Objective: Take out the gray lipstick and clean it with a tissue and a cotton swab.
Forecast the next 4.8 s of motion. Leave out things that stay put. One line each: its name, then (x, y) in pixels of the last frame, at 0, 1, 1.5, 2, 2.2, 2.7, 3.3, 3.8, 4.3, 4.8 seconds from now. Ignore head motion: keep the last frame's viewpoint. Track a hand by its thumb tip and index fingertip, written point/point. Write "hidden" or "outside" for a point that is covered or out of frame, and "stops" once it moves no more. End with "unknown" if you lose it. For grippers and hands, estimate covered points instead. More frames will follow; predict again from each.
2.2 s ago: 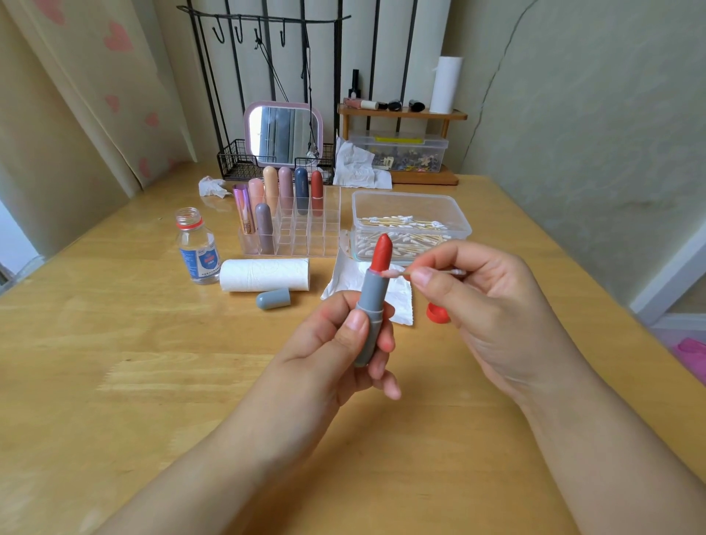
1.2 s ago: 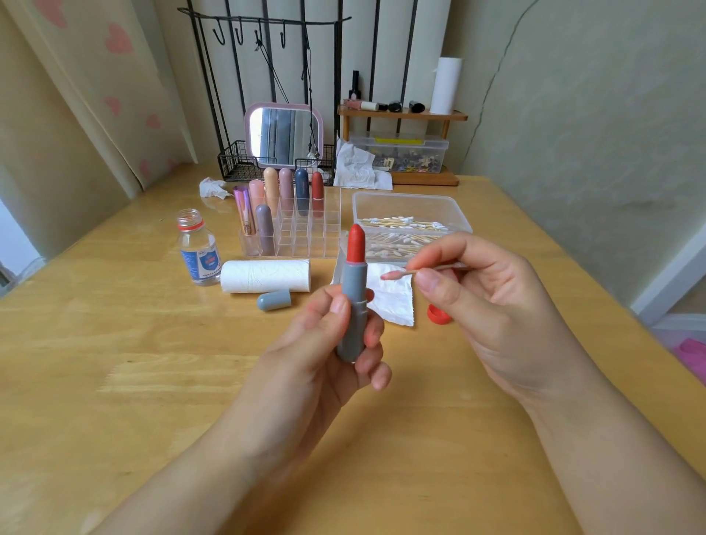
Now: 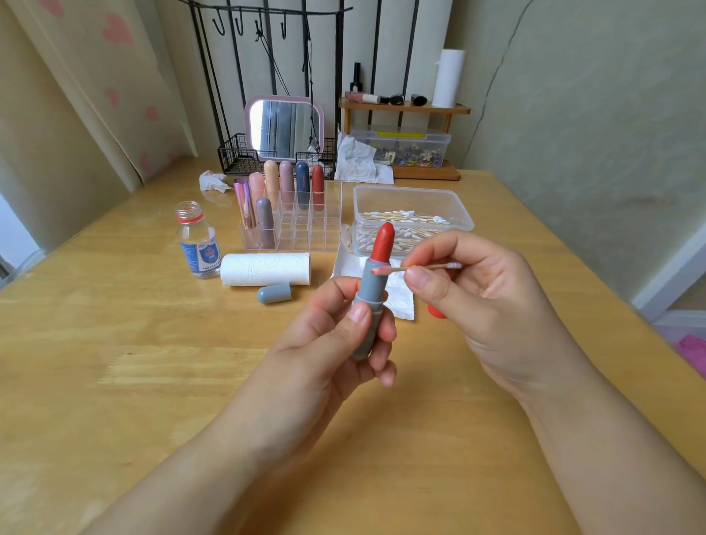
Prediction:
gray lipstick with red tip: (372, 291) (375, 292) (374, 292) (361, 288) (368, 288) (363, 282) (337, 273) (325, 295) (324, 300) (326, 303)
wooden cotton swab: (417, 268) (425, 262) (432, 261) (423, 263) (420, 265) (407, 270) (395, 267) (409, 303) (391, 314) (390, 294)
left hand: (371, 311)/(390, 304) (375, 301)/(408, 308) (374, 303)/(409, 304) (384, 314)/(373, 299) (379, 305)/(388, 303) (371, 297)/(384, 294) (355, 292)/(353, 289) (330, 311)/(331, 301) (335, 318)/(322, 304) (215, 250)/(156, 231)
right hand: (402, 278)/(402, 277) (408, 272)/(412, 271) (415, 269)/(417, 268) (408, 273)/(408, 271) (404, 270)/(404, 269) (388, 278)/(391, 275) (401, 273)/(397, 277) (401, 301)/(393, 307) (378, 315)/(377, 330) (395, 300)/(375, 315)

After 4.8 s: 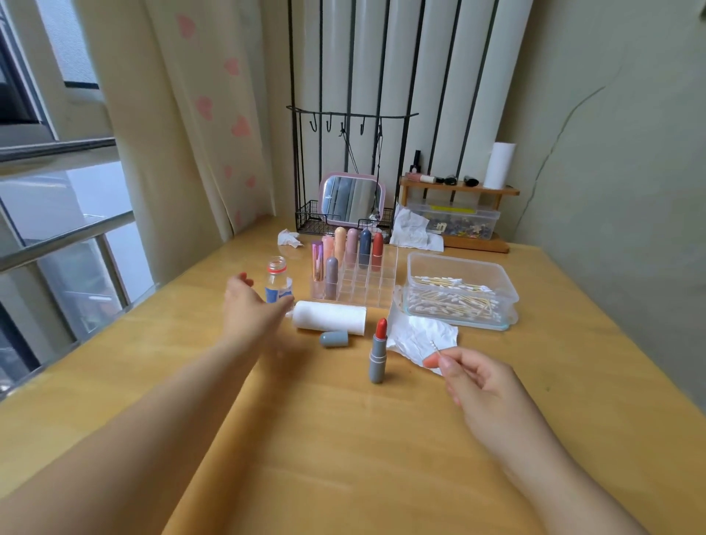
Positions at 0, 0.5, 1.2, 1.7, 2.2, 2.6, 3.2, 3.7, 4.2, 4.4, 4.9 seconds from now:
gray lipstick with red tip: (378, 352) (378, 352) (378, 352) (378, 352) (378, 352) (378, 352) (378, 352) (376, 349) (408, 339) (410, 343) (411, 345)
wooden cotton swab: (437, 351) (425, 358) (414, 342) (384, 335) (382, 325) (414, 314) (424, 335) (433, 349) (444, 346) (446, 342) (444, 354)
small clear bottle with blue label: (278, 285) (277, 283) (340, 346) (338, 346) (333, 339) (280, 294) (279, 309) stops
left hand: (292, 297)/(249, 277) (289, 296)/(272, 279) (342, 368)/(344, 318) (336, 371)/(340, 320) (341, 365)/(335, 320) (290, 309)/(279, 297) (284, 314)/(263, 292) (390, 368)/(378, 353) (420, 364)/(424, 363) (424, 370)/(425, 368) (424, 378)/(423, 371)
right hand: (440, 357)/(423, 368) (425, 367)/(408, 366) (409, 340)/(403, 347) (406, 329)/(383, 338) (394, 319)/(386, 320) (420, 311)/(414, 321) (430, 339)/(423, 346) (436, 351)/(430, 362) (440, 346)/(434, 350) (447, 342)/(436, 347) (446, 350)/(436, 352)

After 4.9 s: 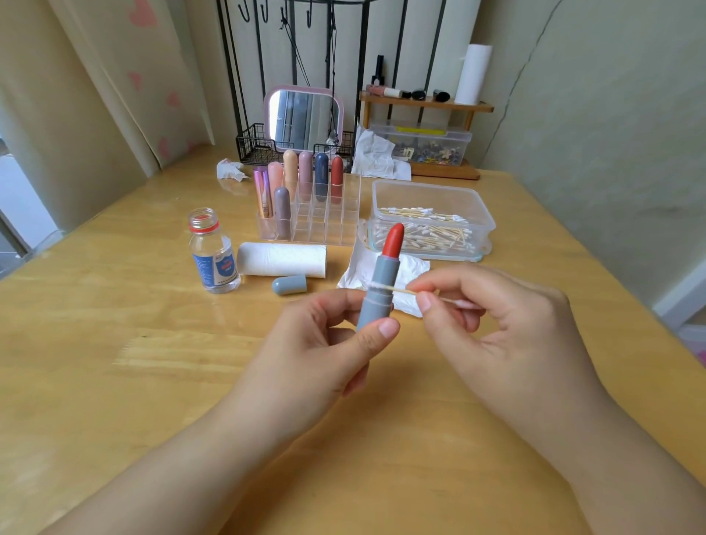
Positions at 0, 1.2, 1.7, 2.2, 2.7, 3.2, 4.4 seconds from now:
wooden cotton swab: (424, 296) (420, 293) (434, 275) (424, 289) (423, 287) (436, 280) (440, 282)
left hand: (399, 327)/(397, 317) (384, 317)/(390, 309) (376, 313)/(387, 314) (378, 311)/(391, 314) (383, 314)/(396, 303) (376, 308)/(407, 310) (372, 303)/(401, 306)
right hand: (426, 290)/(413, 293) (422, 293)/(409, 296) (438, 277)/(425, 286) (431, 288)/(421, 299) (426, 288)/(419, 298) (439, 284)/(434, 295) (442, 283)/(435, 294)

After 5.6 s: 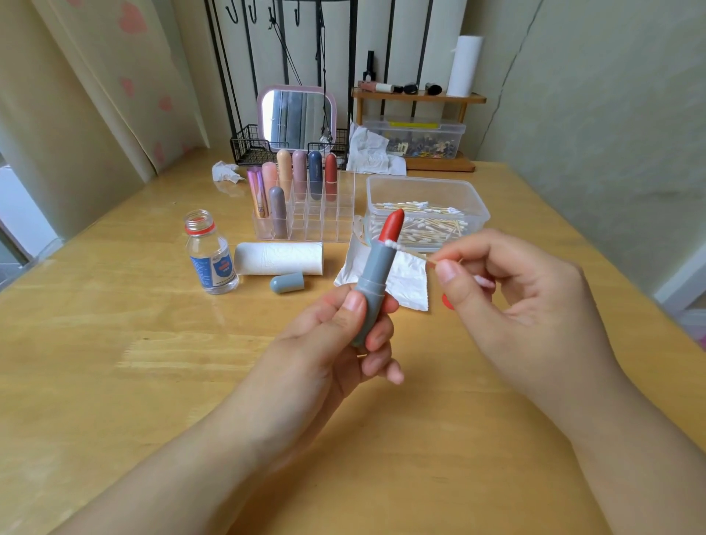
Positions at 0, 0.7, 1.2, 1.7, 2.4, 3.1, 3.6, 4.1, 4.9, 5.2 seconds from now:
gray lipstick with red tip: (374, 279) (376, 279) (374, 276) (373, 275) (373, 274) (367, 271) (370, 269) (358, 265) stops
wooden cotton swab: (438, 264) (434, 269) (424, 280) (421, 287) (417, 288) (424, 285) stops
left hand: (370, 297)/(407, 315) (387, 304)/(391, 309) (376, 291)/(410, 306) (374, 300)/(391, 297) (373, 302)/(392, 301) (389, 302)/(391, 300) (370, 298)/(407, 303) (371, 301)/(374, 300) (368, 295)/(386, 300) (359, 283)/(403, 289)
right hand: (443, 266)/(436, 277) (437, 272)/(430, 283) (429, 280)/(422, 292) (428, 285)/(423, 300) (421, 291)/(416, 306) (426, 289)/(421, 305) (430, 285)/(425, 301) (426, 289)/(419, 301) (423, 287)/(416, 293) (426, 286)/(418, 292)

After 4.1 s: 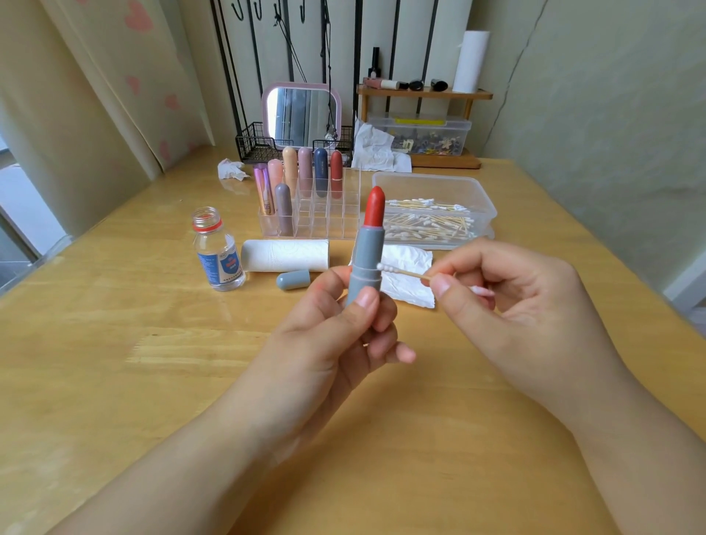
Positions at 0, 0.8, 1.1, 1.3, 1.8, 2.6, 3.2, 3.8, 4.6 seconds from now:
wooden cotton swab: (434, 279) (432, 280) (436, 280) (432, 280) (434, 280) (429, 283) (435, 281) (422, 288) (443, 287)
left hand: (380, 297)/(383, 295) (377, 291)/(395, 295) (368, 279)/(412, 285) (380, 296)/(379, 286) (375, 275)/(411, 275) (367, 285)/(407, 291) (385, 292)/(410, 294) (369, 286)/(420, 295) (360, 280)/(415, 294)
right hand: (435, 284)/(428, 297) (432, 283)/(424, 289) (435, 282)/(427, 288) (434, 283)/(424, 288) (436, 283)/(425, 288) (431, 287)/(420, 291) (437, 283)/(422, 283) (415, 294)/(418, 307) (427, 291)/(432, 298)

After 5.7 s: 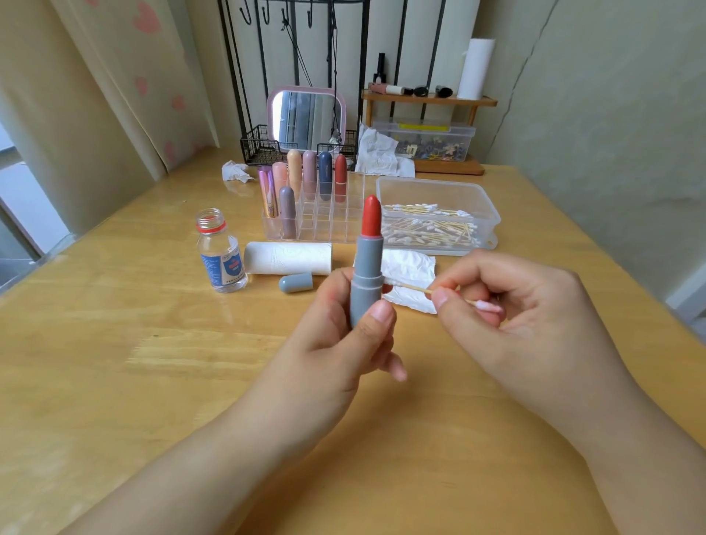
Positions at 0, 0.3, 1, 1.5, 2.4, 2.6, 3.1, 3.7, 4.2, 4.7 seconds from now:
gray lipstick with red tip: (367, 269) (370, 267) (386, 278) (346, 275) (348, 296) stops
wooden cotton swab: (439, 293) (438, 294) (417, 300) (420, 297) (412, 321) (409, 322) (404, 324) (409, 317) (397, 323) (386, 347)
gray lipstick cap: (296, 283) (296, 283) (296, 283) (296, 283) (296, 283) (296, 283) (301, 282) (304, 287) (327, 326) (325, 328)
left hand: (387, 304)/(390, 303) (378, 302)/(407, 300) (394, 309)/(398, 298) (377, 299)/(372, 290) (356, 325)/(345, 290) (329, 331)/(333, 288) (304, 272)/(298, 255) (306, 290)/(311, 284) (328, 318)/(348, 322) (324, 319)/(349, 324)
right hand: (434, 299)/(436, 314) (437, 299)/(433, 313) (410, 307)/(414, 320) (411, 300)/(418, 311) (408, 318)/(413, 335) (406, 320)/(409, 336) (399, 323)/(403, 340) (401, 317)/(406, 334) (400, 323)/(396, 332) (388, 341)/(391, 355)

